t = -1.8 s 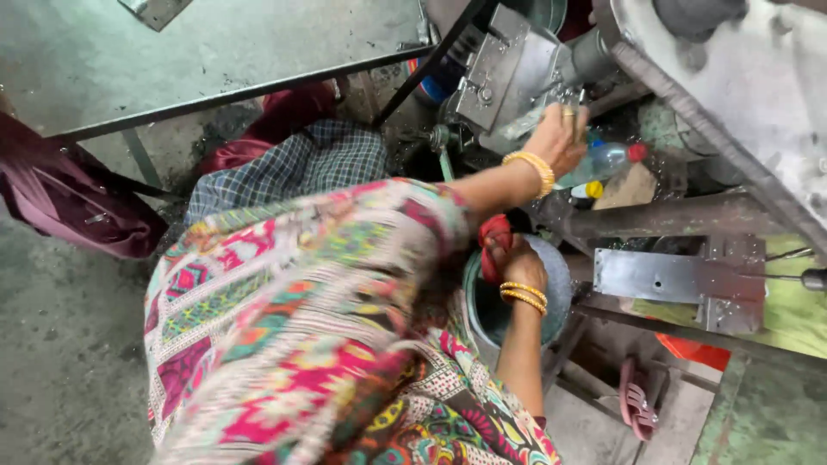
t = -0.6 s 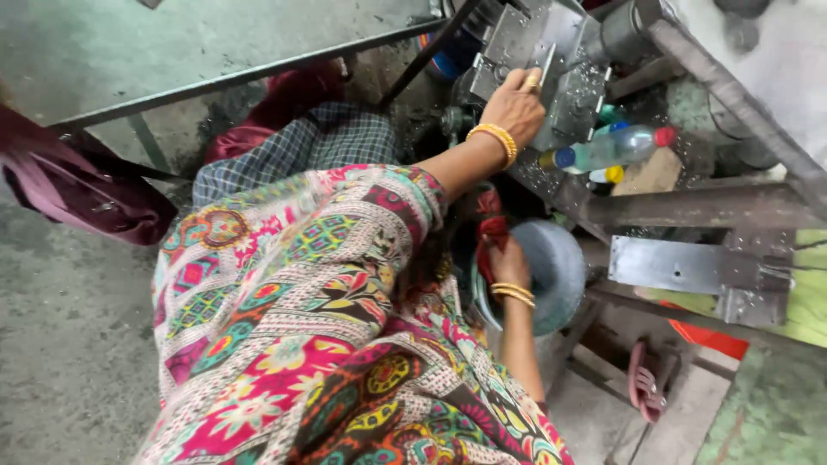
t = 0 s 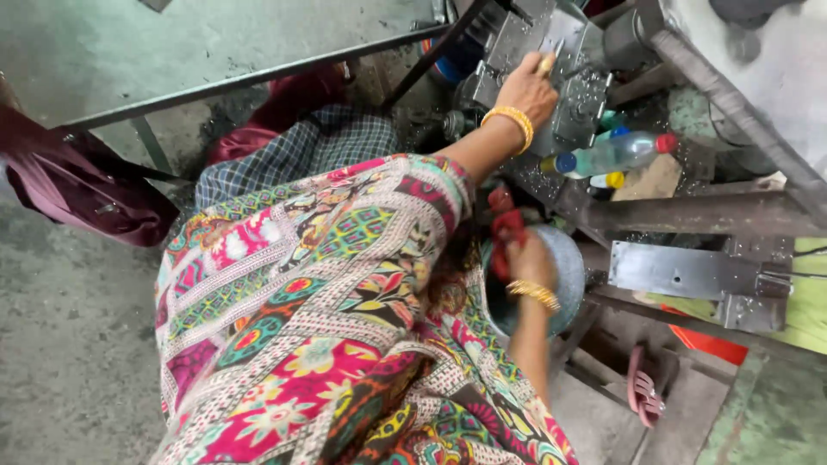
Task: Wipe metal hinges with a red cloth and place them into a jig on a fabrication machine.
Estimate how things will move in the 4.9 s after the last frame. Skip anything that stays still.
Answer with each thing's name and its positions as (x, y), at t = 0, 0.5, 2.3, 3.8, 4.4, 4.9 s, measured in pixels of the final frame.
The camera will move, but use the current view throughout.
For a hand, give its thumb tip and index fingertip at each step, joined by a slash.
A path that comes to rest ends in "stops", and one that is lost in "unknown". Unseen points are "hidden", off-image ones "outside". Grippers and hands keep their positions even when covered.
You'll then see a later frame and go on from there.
red cloth-wrapped lever handle: (508, 235) (493, 235) (507, 234) (500, 218) (493, 248) (480, 241)
steel hinge: (156, 4) (156, 4) hidden (544, 141) (528, 125) (527, 82)
right hand: (497, 238)/(510, 241) (486, 242)/(504, 240) (502, 236)/(516, 239) (517, 168)/(522, 155) (500, 230)/(517, 223) (477, 245)/(501, 245)

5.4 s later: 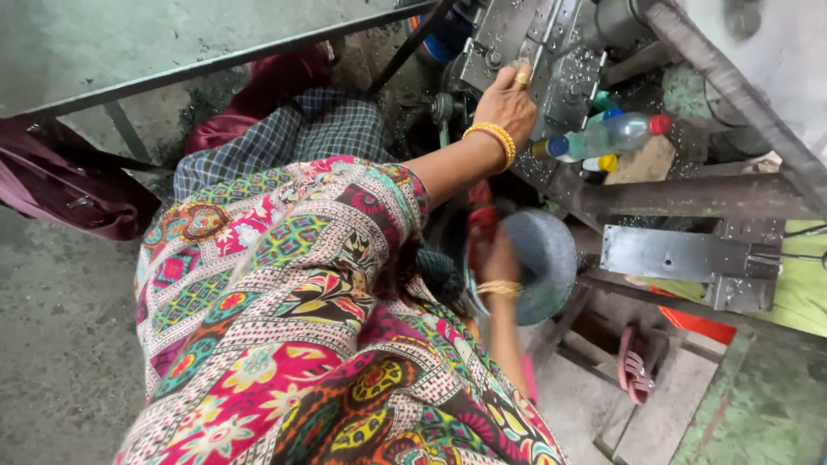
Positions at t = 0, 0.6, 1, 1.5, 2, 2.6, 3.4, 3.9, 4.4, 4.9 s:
red cloth-wrapped lever handle: (482, 226) (485, 226) (488, 229) (493, 226) (498, 220) (506, 217) (517, 211) (510, 218) (514, 204) (505, 218)
steel hinge: (538, 58) (536, 47) (546, 44) (543, 34) (552, 21) (531, 97) (530, 91) (539, 67) (550, 53) (545, 55)
left hand: (523, 111)/(508, 107) (524, 98)/(513, 88) (530, 94)/(516, 88) (536, 75)/(527, 61) (547, 64)/(539, 46) (513, 123)/(514, 103) (517, 149)/(505, 133) (528, 105)/(514, 101) (535, 98)/(521, 91) (532, 100)/(519, 91)
right hand: (481, 228)/(498, 226) (482, 227)/(496, 226) (479, 231)/(493, 233) (491, 225)/(504, 228) (496, 221)/(510, 228) (499, 220)/(522, 228) (517, 224)/(535, 221) (502, 225)/(511, 231) (507, 214)/(513, 220) (499, 224)/(513, 225)

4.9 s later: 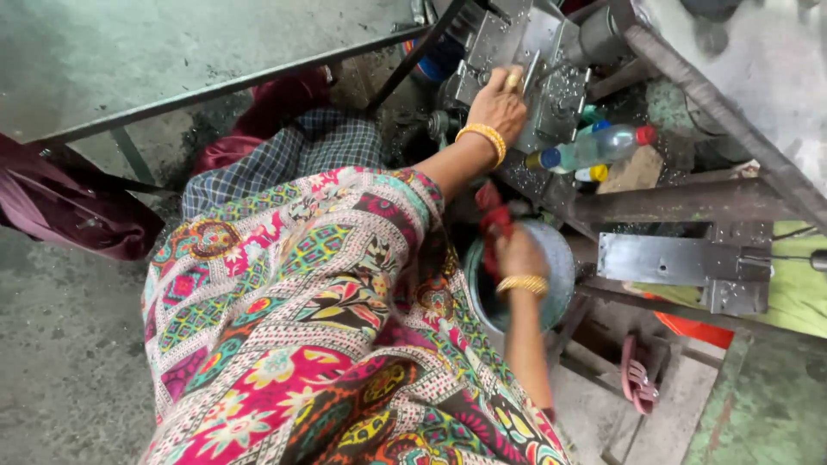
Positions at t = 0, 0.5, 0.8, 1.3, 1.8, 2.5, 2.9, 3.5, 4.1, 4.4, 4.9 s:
red cloth-wrapped lever handle: (495, 227) (483, 232) (500, 226) (509, 223) (538, 238) (500, 199) (525, 238) (506, 234) (506, 231) (482, 242) (497, 244)
steel hinge: (529, 72) (537, 55) (532, 43) (543, 26) hidden hidden hidden hidden hidden hidden hidden
steel hinge: hidden hidden hidden hidden hidden outside (475, 142) (518, 128) (528, 80) (521, 86) (539, 78)
left hand: (518, 115)/(505, 106) (521, 96)/(508, 86) (521, 87)/(513, 70) (522, 60)/(523, 42) outside outside (471, 157)/(481, 127) (509, 112)/(512, 98) (520, 131)/(505, 123) (516, 129)/(505, 120) (527, 113)/(510, 113)
right hand: (489, 234)/(503, 234) (484, 237)/(497, 240) (501, 226)/(510, 229) (522, 231)/(536, 229) (589, 234)/(587, 233) (523, 200)/(528, 207) (466, 187)/(483, 145) (524, 189)/(546, 166) (503, 235)/(521, 236) (485, 248)/(492, 249) (493, 245)/(498, 251)

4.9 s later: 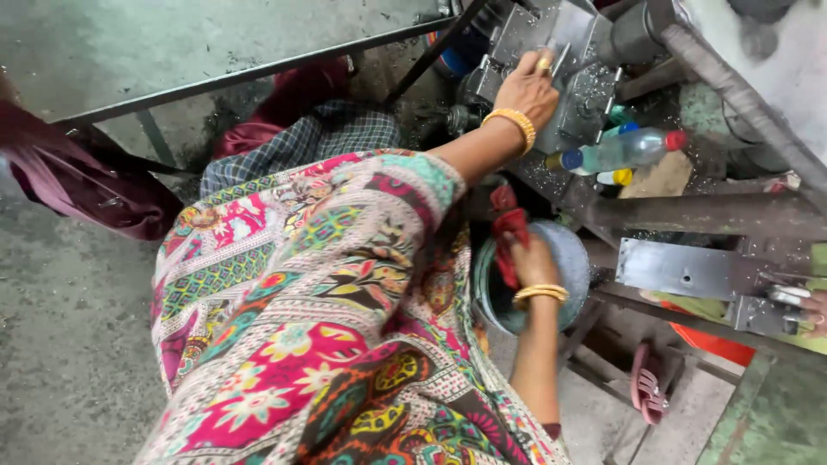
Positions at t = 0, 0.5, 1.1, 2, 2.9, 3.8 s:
red cloth-wrapped lever handle: (510, 232) (517, 221) (522, 225) (496, 241) (491, 237) (484, 231)
steel hinge: (558, 59) (562, 35) (541, 132) (547, 85) (558, 69) (554, 46)
left hand: (545, 96)/(527, 97) (550, 81)/(539, 70) (516, 156)/(537, 141) (539, 126)/(526, 110) (538, 109)/(519, 110) (540, 91)/(528, 73)
right hand: (505, 232)/(511, 240) (519, 222)/(524, 229) (516, 221)/(533, 234) (488, 242)/(508, 247) (491, 241)/(502, 242) (485, 238)/(494, 235)

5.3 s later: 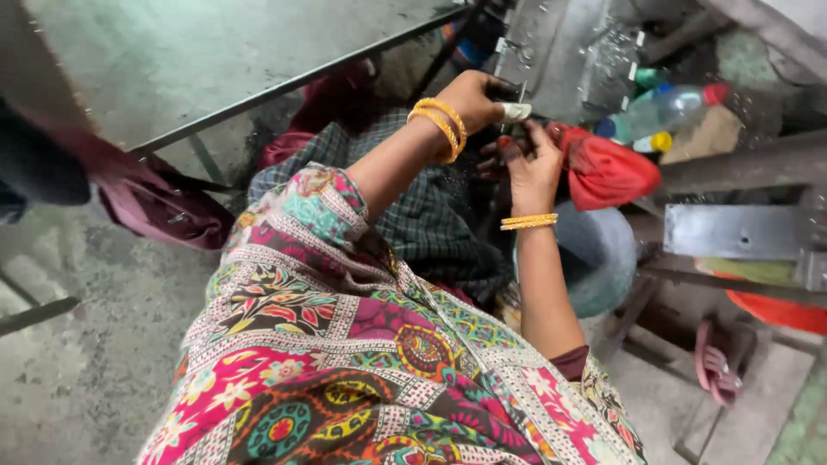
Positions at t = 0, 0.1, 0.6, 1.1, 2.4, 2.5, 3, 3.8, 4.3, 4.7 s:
red cloth-wrapped lever handle: (607, 171) (607, 171) (607, 171) (589, 194) (518, 244) (541, 236) (540, 244) (523, 242) (513, 241) (514, 239)
steel hinge: (513, 106) (523, 115) (553, 104) (574, 83) (566, 72) (574, 59) (584, 46) (537, 114) (552, 87) (557, 87)
left hand: (526, 108)/(516, 94) (538, 117)/(526, 105) (562, 105)/(552, 105) (551, 93)/(558, 68) (563, 117)/(552, 114) (565, 104)/(545, 113) (571, 89)/(560, 80) (571, 128)/(562, 127) (552, 127)/(538, 124) (550, 128)/(535, 124)
right hand: (500, 141)/(512, 120) (530, 135)/(526, 124) (546, 129)/(556, 106) (595, 136)/(619, 131) (521, 251)/(537, 256) (532, 247)/(545, 251) (544, 255)/(549, 253) (527, 249)/(533, 243) (509, 245)/(527, 250) (516, 244)/(527, 246)

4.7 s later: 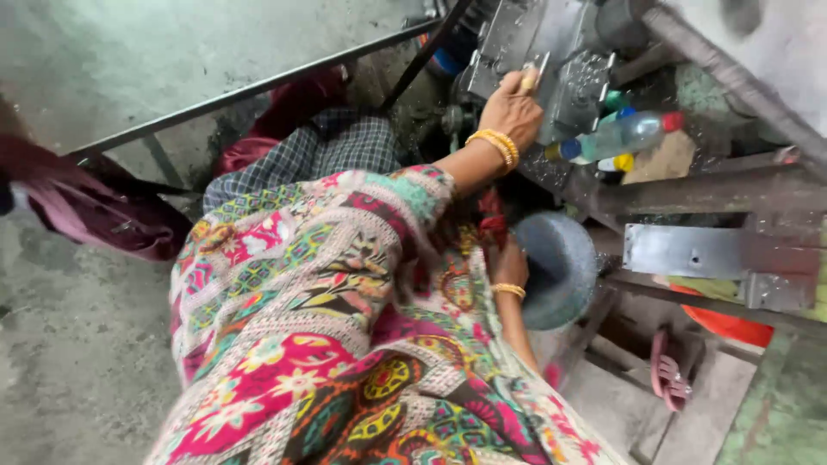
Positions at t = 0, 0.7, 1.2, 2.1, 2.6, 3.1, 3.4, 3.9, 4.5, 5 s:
red cloth-wrapped lever handle: (492, 226) (491, 224) (490, 222) (527, 213) (534, 210) (541, 208) (504, 246) (506, 252) (494, 243) (504, 244)
steel hinge: (538, 71) (547, 46) (549, 32) hidden hidden hidden hidden hidden hidden hidden
steel hinge: hidden hidden hidden hidden hidden outside outside (540, 126) (544, 83) (554, 78)
left hand: (530, 113)/(515, 109) (536, 84)/(522, 89) (534, 88)/(523, 75) unknown

